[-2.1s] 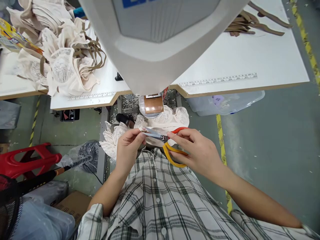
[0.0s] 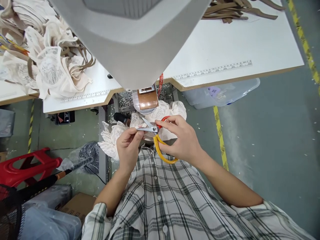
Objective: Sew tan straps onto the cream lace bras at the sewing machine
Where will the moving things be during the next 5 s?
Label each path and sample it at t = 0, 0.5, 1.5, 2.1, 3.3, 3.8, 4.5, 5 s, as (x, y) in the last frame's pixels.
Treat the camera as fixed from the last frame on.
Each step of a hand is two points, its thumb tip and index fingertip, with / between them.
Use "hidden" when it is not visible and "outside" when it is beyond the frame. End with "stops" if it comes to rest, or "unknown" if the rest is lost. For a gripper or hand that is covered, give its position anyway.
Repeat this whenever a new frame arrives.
scissors with red and yellow handles: (159, 133) (165, 135) (157, 135) (158, 134) (213, 54) (219, 48) stops
cream lace bra: (161, 114) (159, 115) (160, 114) (160, 114) (161, 121) (161, 126) (162, 114) (163, 117)
small thread snips on a red cord: hidden hidden hidden hidden hidden hidden (197, 136) (181, 135)
left hand: (141, 132)/(141, 130) (139, 130)/(138, 129) (140, 132)/(139, 129) (141, 132)/(139, 131) (119, 130)/(119, 131) (115, 128)/(114, 135) (132, 119)/(132, 119) (138, 126)/(138, 124)
right hand: (159, 139)/(156, 122) (164, 142)/(161, 126) (156, 139)/(152, 123) (157, 139)/(154, 124) (224, 56)/(230, 42) (182, 79)/(174, 77) (198, 122)/(198, 119) (167, 158)/(162, 157)

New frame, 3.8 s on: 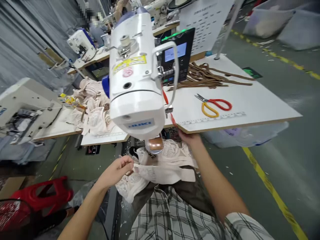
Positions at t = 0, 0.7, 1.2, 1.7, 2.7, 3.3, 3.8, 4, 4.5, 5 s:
cream lace bra: (167, 165) (168, 155) (170, 157) (173, 157) (172, 157) (171, 155) (167, 157) (169, 155) (169, 158) (167, 159)
small thread snips on a red cord: hidden (212, 181) (191, 176) (166, 170) (163, 167) (165, 167) (174, 163) (164, 166) (160, 171) (164, 175)
left hand: (133, 162)/(131, 168) (146, 156)/(145, 156) (150, 162)/(150, 160) (153, 163)/(154, 160) (154, 164)/(154, 162) (154, 166)/(154, 163) (147, 162)/(148, 161) (150, 164)/(150, 162) (150, 165)/(149, 162) (144, 160)/(144, 158)
right hand: (187, 125)/(179, 124) (209, 165)/(209, 162) (182, 203)/(177, 202) (165, 171)/(162, 173) (158, 167)/(158, 173) (158, 165)/(165, 172) (164, 163)/(167, 165) (157, 165)/(161, 166) (153, 169)/(155, 174) (167, 177)/(161, 172)

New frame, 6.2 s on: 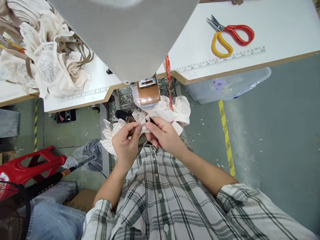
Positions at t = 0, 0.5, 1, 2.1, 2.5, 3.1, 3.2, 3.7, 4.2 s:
cream lace bra: (166, 111) (166, 109) (159, 117) (162, 117) (163, 116) (156, 119) (156, 119) (164, 117) (166, 128)
small thread snips on a red cord: (154, 123) (155, 124) (172, 115) (151, 132) (150, 132) (165, 122) (166, 124) (201, 110) hidden
left hand: (139, 128)/(140, 124) (138, 127)/(138, 124) (138, 126)/(137, 124) (137, 126)/(137, 123) (137, 126)/(137, 124) (137, 127)/(137, 124) (141, 130)/(141, 127) (160, 143)/(162, 151) (167, 137)/(165, 132)
right hand: (147, 121)/(148, 128) (146, 126)/(145, 123) (160, 115)/(163, 117) (145, 133)/(143, 137) (144, 131)/(143, 136) (150, 127)/(152, 118) (148, 130)/(147, 117) (184, 123)/(185, 104) (170, 115)/(169, 121)

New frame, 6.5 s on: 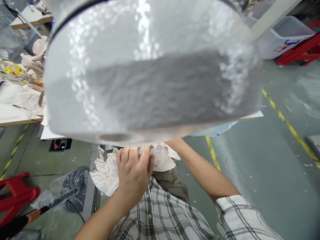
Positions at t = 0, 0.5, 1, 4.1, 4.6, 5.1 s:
cream lace bra: (158, 155) (159, 157) (154, 156) (175, 154) stops
left hand: (150, 156)/(150, 141) (150, 155)/(151, 140) (138, 153)/(134, 144) (186, 171)/(203, 157) (152, 166)/(165, 167) (147, 158)/(155, 158)

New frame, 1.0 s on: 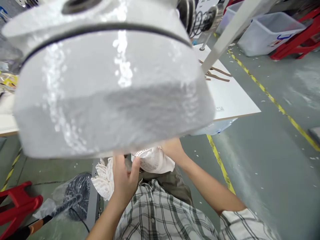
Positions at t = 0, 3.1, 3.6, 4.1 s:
cream lace bra: (153, 159) (174, 156) stops
left hand: (136, 157)/(131, 148) (181, 174)/(197, 159) (149, 170)/(160, 171) (144, 162)/(151, 162)
right hand: (154, 131)/(151, 127) (173, 146)/(173, 150) (172, 109)/(169, 108) unknown

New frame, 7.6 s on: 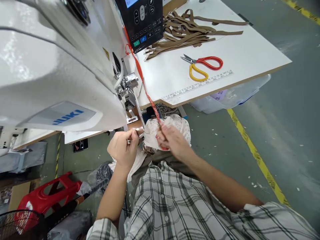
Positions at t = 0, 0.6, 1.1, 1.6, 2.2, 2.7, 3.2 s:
left hand: (133, 132)/(135, 134) (128, 125)/(130, 127) (129, 124)/(130, 125) (130, 123)/(127, 124) (136, 148)/(135, 143) (137, 166)/(141, 165) (139, 172)/(144, 171)
right hand: (162, 124)/(159, 132) (187, 125)/(191, 120) (178, 124)/(177, 120) (135, 120)/(128, 122) (135, 116)/(136, 121) (168, 112)/(175, 102) (169, 114)/(171, 111)

